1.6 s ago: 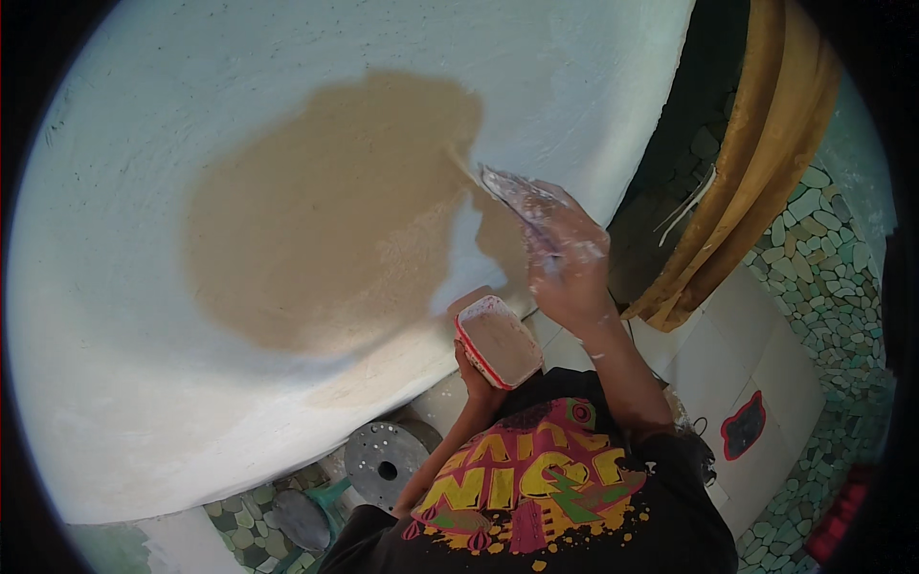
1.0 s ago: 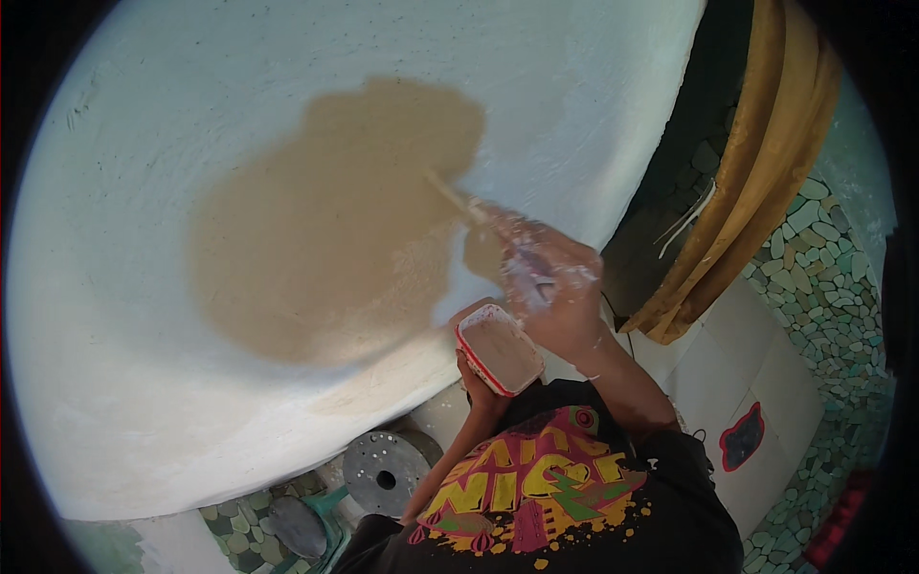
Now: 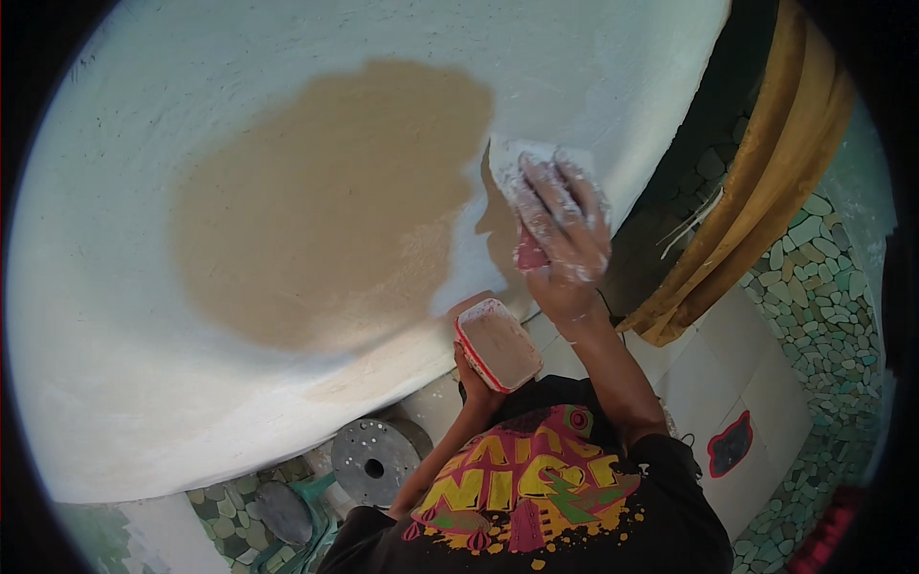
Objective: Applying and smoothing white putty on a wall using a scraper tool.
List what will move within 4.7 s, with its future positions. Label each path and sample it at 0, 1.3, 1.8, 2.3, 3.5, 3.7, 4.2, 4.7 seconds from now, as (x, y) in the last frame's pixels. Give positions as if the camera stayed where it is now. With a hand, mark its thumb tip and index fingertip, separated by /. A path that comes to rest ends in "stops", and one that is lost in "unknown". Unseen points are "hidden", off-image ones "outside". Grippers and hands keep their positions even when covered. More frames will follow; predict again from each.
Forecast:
putty scraper with red handle: (534, 194) (560, 172) (541, 126) (579, 119) (494, 172) (565, 110) (550, 171) (546, 182)
right hand: (534, 221)/(513, 180) (548, 182)/(541, 147) (541, 188)/(537, 118) (572, 161)/(586, 96) (514, 224)/(507, 162) (579, 139)/(575, 90) (564, 200)/(551, 163) (553, 200)/(545, 167)

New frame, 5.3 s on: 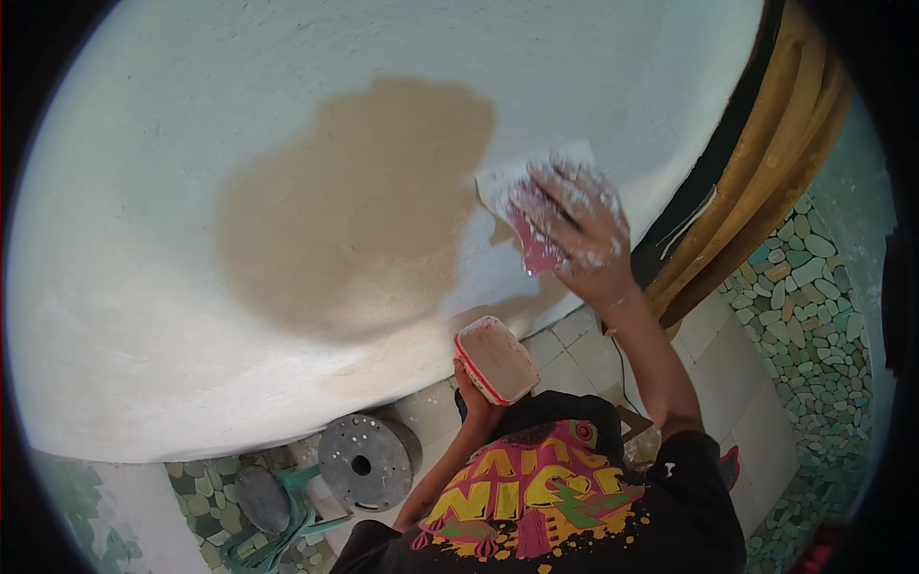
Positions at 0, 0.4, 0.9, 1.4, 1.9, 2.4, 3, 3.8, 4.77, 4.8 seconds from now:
putty scraper with red handle: (531, 201) (599, 170) (565, 169) (565, 177) (555, 206) (559, 200) (559, 208) (588, 184) (620, 189) (628, 188)
right hand: (534, 232)/(522, 192) (587, 199)/(593, 155) (543, 203)/(560, 154) (539, 195)/(553, 151) (543, 230)/(540, 190) (552, 243)/(545, 185) (563, 204)/(561, 193) (600, 210)/(597, 174) (629, 182)/(631, 174) (632, 179)/(636, 169)

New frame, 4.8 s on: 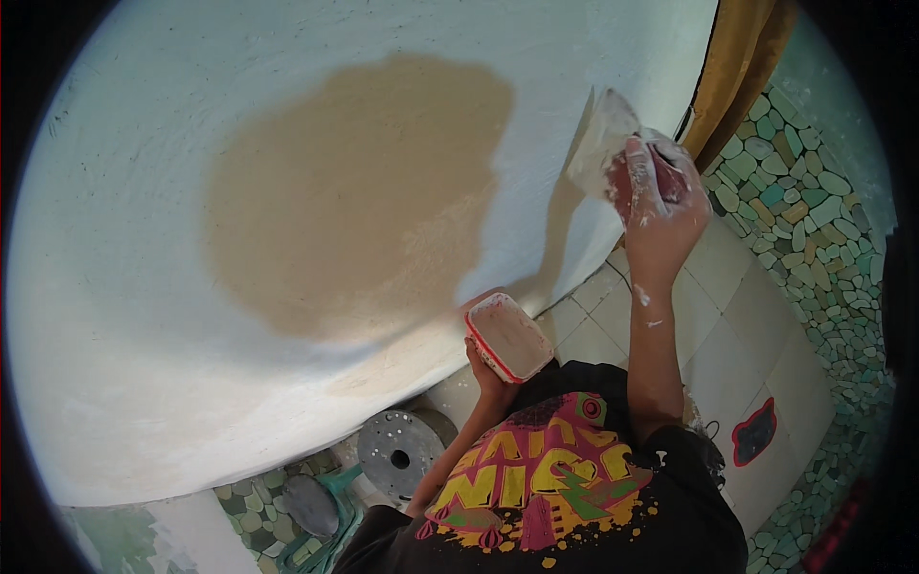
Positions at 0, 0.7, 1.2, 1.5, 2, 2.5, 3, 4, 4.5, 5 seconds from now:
putty scraper with red handle: (615, 158) (561, 130) (562, 146) (507, 182) (536, 167) (547, 176) (549, 164) (543, 133) (564, 149) (561, 194)
right hand: (618, 147)/(621, 134) (569, 177)/(560, 128) (556, 194)/(532, 139) (532, 227)/(494, 167) (550, 201)/(520, 146) (537, 218)/(507, 162) (533, 216)/(511, 169) (567, 184)/(530, 130) (582, 197)/(548, 144) (577, 227)/(556, 185)

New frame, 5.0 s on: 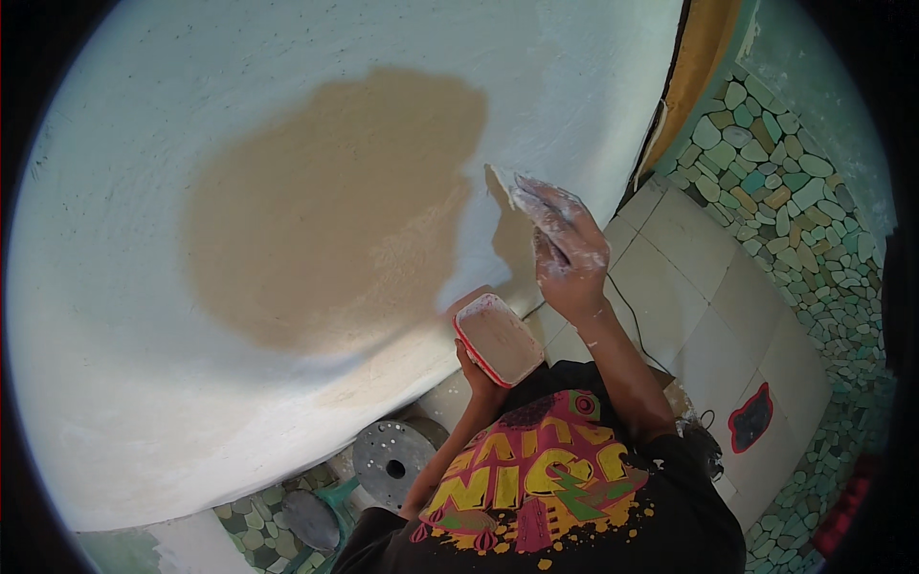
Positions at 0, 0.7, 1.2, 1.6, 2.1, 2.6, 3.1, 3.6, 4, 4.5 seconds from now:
putty scraper with red handle: (523, 204) (559, 171) (567, 176) (588, 178) (598, 180) (539, 182) (534, 165) (541, 163) (540, 166) (539, 181)
red-rimmed putty container: (500, 340) (495, 340) (483, 356) (470, 360) (469, 361) (461, 368) (465, 363) (461, 361) stops
left hand: (457, 339)/(485, 314) (454, 343)/(481, 315) (440, 350)/(466, 323) (430, 349)/(461, 325) (429, 349)/(463, 326) (421, 352)/(452, 331) (427, 340)/(455, 320) stops
right hand: (542, 236)/(515, 197) (561, 177)/(571, 161) (568, 196)/(580, 169) (586, 197)/(585, 162) (592, 202)/(587, 163) (527, 200)/(521, 169) (513, 188)/(508, 159) (523, 177)/(516, 158) (515, 184)/(510, 160) (522, 200)/(515, 175)

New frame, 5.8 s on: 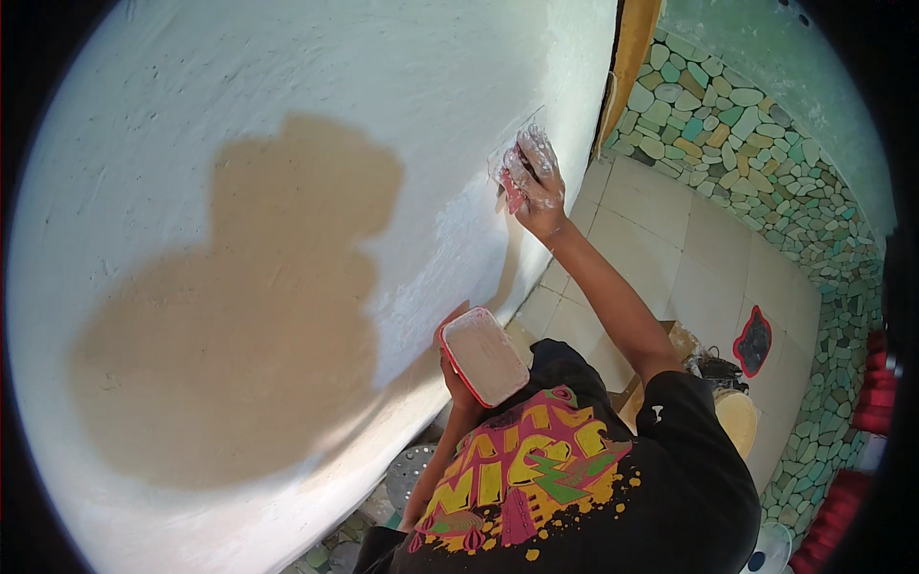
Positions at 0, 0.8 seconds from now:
putty scraper with red handle: (518, 161) (529, 203)
right hand: (503, 182)/(500, 157) (528, 220)/(518, 192)

